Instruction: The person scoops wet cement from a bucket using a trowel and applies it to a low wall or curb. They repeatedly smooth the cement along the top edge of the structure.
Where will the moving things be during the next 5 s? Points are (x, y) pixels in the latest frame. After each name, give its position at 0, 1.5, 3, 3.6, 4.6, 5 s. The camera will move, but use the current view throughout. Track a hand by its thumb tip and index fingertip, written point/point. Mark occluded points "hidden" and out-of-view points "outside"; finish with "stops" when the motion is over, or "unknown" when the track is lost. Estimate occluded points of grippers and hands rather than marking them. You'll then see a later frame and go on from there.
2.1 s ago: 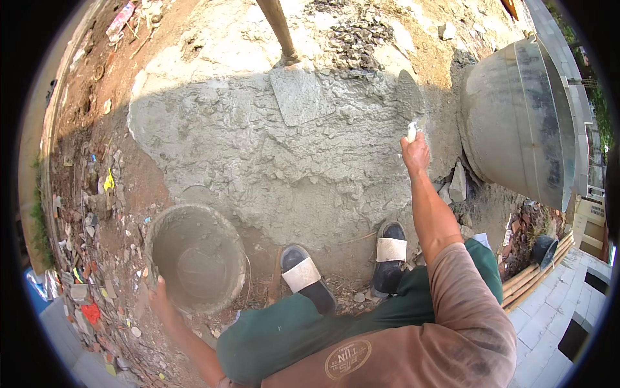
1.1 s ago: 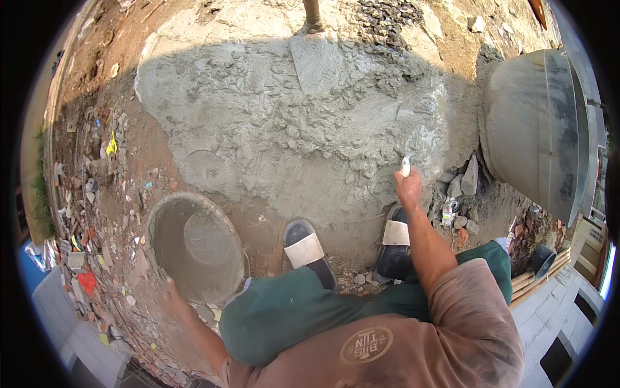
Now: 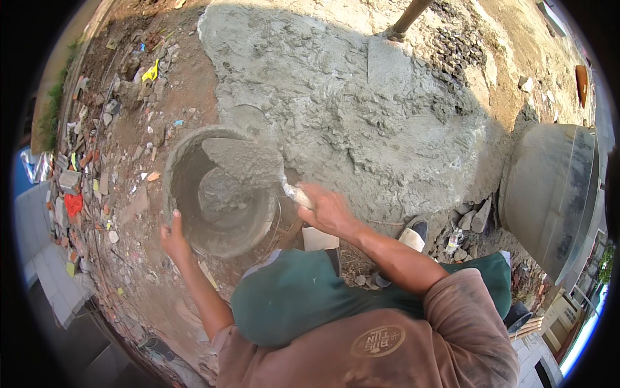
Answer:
grey cement bucket with wire handle: (221, 192) (213, 201) (255, 163) (262, 161) (255, 154) (258, 147)
pointed trowel with wooden handle: (257, 169) (367, 109) (303, 121) (394, 147) (338, 61) (313, 40)
left hand: (175, 213)/(176, 220) (172, 225)/(175, 240) (245, 105)/(235, 119) (246, 100)/(233, 115) (249, 113)/(226, 116) (250, 110)/(226, 113)
right hand: (303, 207)/(305, 187) (384, 127)/(395, 128) (329, 150)/(331, 136) (386, 171)/(397, 162) (374, 68)/(367, 57) (346, 53)/(339, 47)

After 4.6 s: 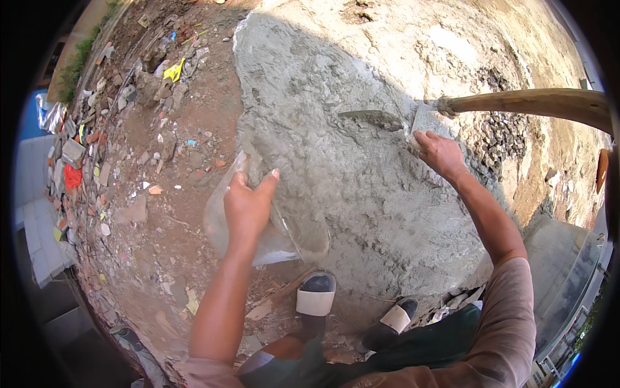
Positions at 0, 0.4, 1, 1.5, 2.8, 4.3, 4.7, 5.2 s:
pointed trowel with wooden handle: (386, 123) (365, 89) (415, 132) (344, 191) (406, 171) (329, 183) (373, 131) (335, 187)
left hand: (275, 174)/(248, 162) (276, 170)/(249, 158) (281, 164)/(260, 162) (283, 168)/(259, 165) (285, 167)/(265, 168) (283, 168)/(254, 157) (286, 168)/(255, 155) (285, 171)/(259, 159)
right hand: (421, 144)/(418, 128) (397, 116)/(391, 106) (430, 173)/(434, 157) (354, 230)/(360, 212) (396, 219)/(409, 203) (352, 222)/(351, 200) (388, 177)/(391, 156) (348, 226)/(350, 208)

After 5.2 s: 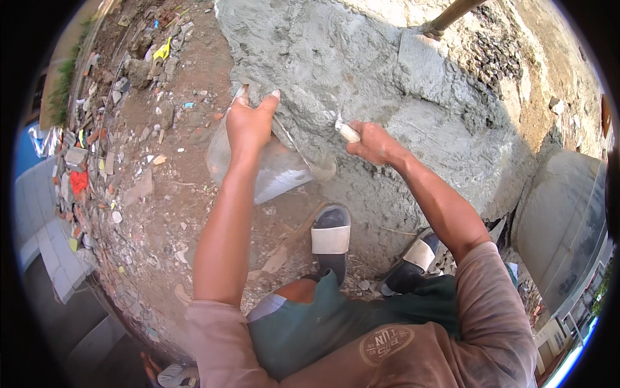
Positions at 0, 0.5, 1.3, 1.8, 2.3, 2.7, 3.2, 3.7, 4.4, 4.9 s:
grey cement bucket with wire handle: (273, 157) (226, 191) (227, 189) (230, 188) (229, 190) (230, 191) (230, 190) (223, 188) (222, 192) (232, 195)
pointed trowel with wooden handle: (329, 114) (298, 143) (356, 150) (297, 125) (301, 115) (317, 106) (289, 137) (196, 184) (379, 116) (505, 273)
left hand: (274, 95)/(250, 96) (183, 224)/(184, 216) (180, 226)/(186, 217) (184, 225)/(190, 216) (184, 226)/(189, 218) (184, 227)/(191, 219) (186, 224)/(191, 216) (183, 222)/(190, 213) (221, 260)/(203, 248) (195, 246)/(187, 247)
right hand: (350, 150)/(349, 134) (345, 192)/(343, 167) (342, 187)/(352, 184) (319, 170)/(320, 155) (322, 169)/(333, 157) (322, 141)/(335, 136) (312, 177)/(318, 163) (275, 207)/(266, 180) (428, 169)/(428, 143) (487, 306)/(491, 299)

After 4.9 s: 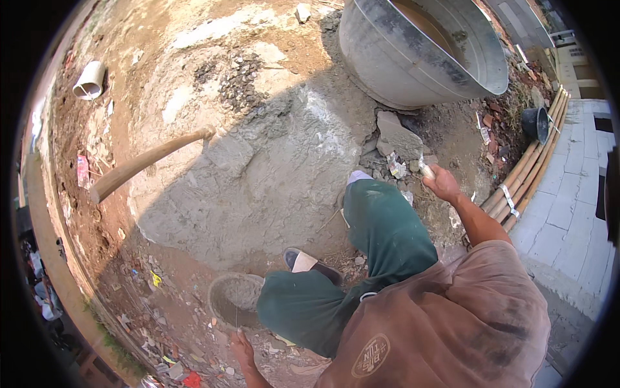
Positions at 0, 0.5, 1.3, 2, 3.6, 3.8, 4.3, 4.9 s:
grey cement bucket with wire handle: (237, 300) (243, 320) (520, 266) hidden outside hidden hidden outside
pointed trowel with wooden handle: (409, 147) (530, 256) (493, 299) (578, 147) (559, 71) (556, 71) (549, 53) (547, 46)
left hand: (244, 331)/(246, 335) (182, 369)/(202, 374) unknown
right hand: (426, 180)/(429, 170) (528, 286)/(530, 283) (489, 309)/(486, 312) (576, 163)/(573, 167) (559, 71)/(560, 77) (555, 69)/(555, 73) (548, 50)/(548, 55) (528, 39)/(529, 42)

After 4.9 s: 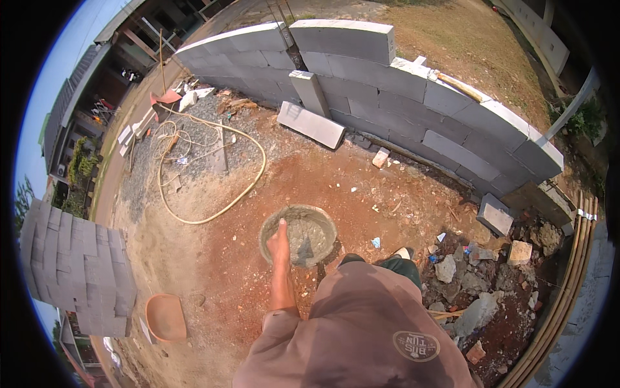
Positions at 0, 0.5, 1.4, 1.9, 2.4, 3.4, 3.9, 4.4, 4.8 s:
grey cement bucket with wire handle: (298, 236) (410, 168) (555, 195) (548, 206) (555, 187) (564, 218) (582, 219) (581, 218) (582, 210)
pointed trowel with wooden handle: (506, 321) (523, 257) (571, 179) (576, 208) (583, 202) (564, 282) (575, 265) (585, 249) (590, 239)
left hand: (282, 221)/(289, 235) (387, 136)/(385, 155) (551, 170)/(544, 187) (523, 216)/(515, 205) (549, 205)/(548, 205) (589, 223)/(581, 220) (603, 223)/(598, 218) (594, 211)/(588, 206) (591, 200)/(585, 197)
right hand: (443, 345)/(447, 348) (502, 274)/(502, 278) (560, 182)/(555, 181) (567, 204)/(563, 203) (574, 199)/(570, 198) (560, 274)/(555, 276) (569, 252)/(565, 249) (580, 243)/(576, 245) (585, 235)/(581, 237)

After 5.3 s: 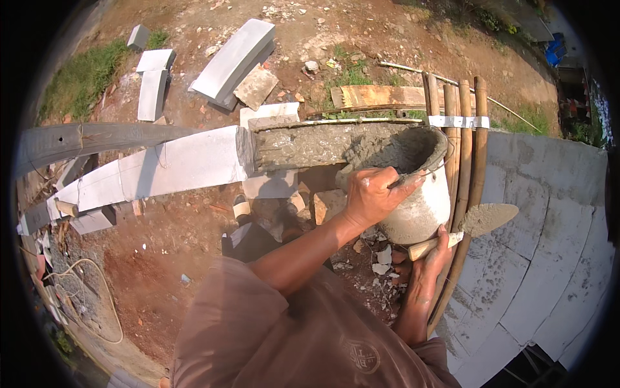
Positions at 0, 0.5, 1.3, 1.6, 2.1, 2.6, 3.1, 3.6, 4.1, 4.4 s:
grey cement bucket with wire handle: (405, 184) (365, 178) (431, 168) (456, 161) (456, 176) (343, 249) (261, 263) (215, 233) (199, 240) (197, 242)
pointed trowel with wooden handle: (475, 224) (466, 207) (509, 211) (528, 198) (500, 238) (392, 222) (416, 209) (420, 164) (380, 154) (391, 163)
left hand: (415, 182)/(386, 189) (350, 191)/(324, 202) (421, 165)/(395, 176) (447, 155)/(423, 167) (485, 214)/(462, 213) (373, 270)/(348, 288) (222, 253)/(216, 270) (167, 250)/(177, 261) (143, 248)/(154, 262) (142, 256)/(154, 268)
right hand: (444, 227)/(439, 220) (428, 219)/(423, 211) (479, 213)/(473, 204) (497, 206)/(495, 199) (481, 233)/(476, 220) (362, 241)/(364, 237) (404, 229)/(410, 230) (422, 181)/(425, 186) (395, 145)/(384, 151) (394, 193)/(403, 188)

